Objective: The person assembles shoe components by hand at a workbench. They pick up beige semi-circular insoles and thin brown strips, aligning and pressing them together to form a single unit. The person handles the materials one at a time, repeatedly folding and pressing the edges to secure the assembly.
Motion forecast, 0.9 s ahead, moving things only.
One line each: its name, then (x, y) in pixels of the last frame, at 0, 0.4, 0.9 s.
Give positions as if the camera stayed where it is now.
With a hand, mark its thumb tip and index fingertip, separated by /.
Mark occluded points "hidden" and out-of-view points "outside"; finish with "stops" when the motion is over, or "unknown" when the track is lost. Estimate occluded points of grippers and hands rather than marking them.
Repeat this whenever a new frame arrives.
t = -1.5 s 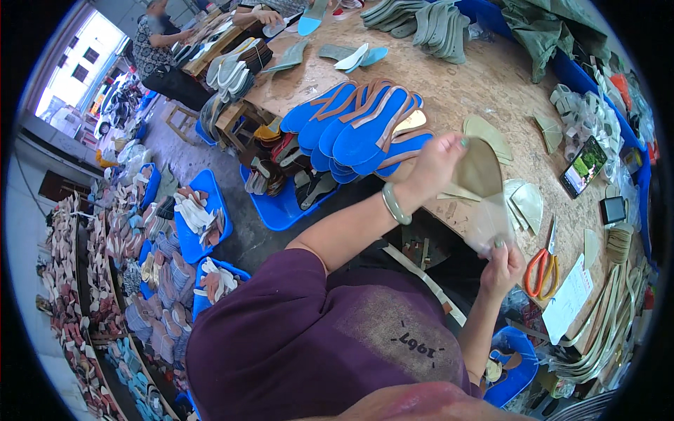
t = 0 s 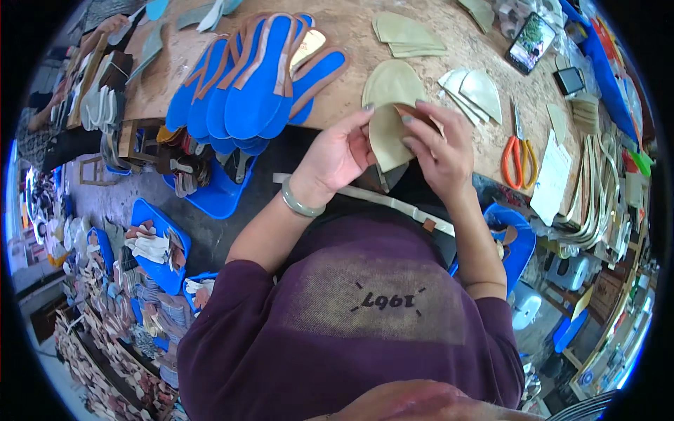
beige semi-circular piece: (388, 137) (376, 148) (404, 33)
brown semi-circular leather piece: (415, 116) (387, 119) (375, 111)
left hand: (362, 110)/(389, 109) (360, 102)/(377, 103) (341, 92)/(349, 88)
right hand: (411, 142)/(410, 120) (401, 144)/(390, 132) (407, 31)/(405, 13)

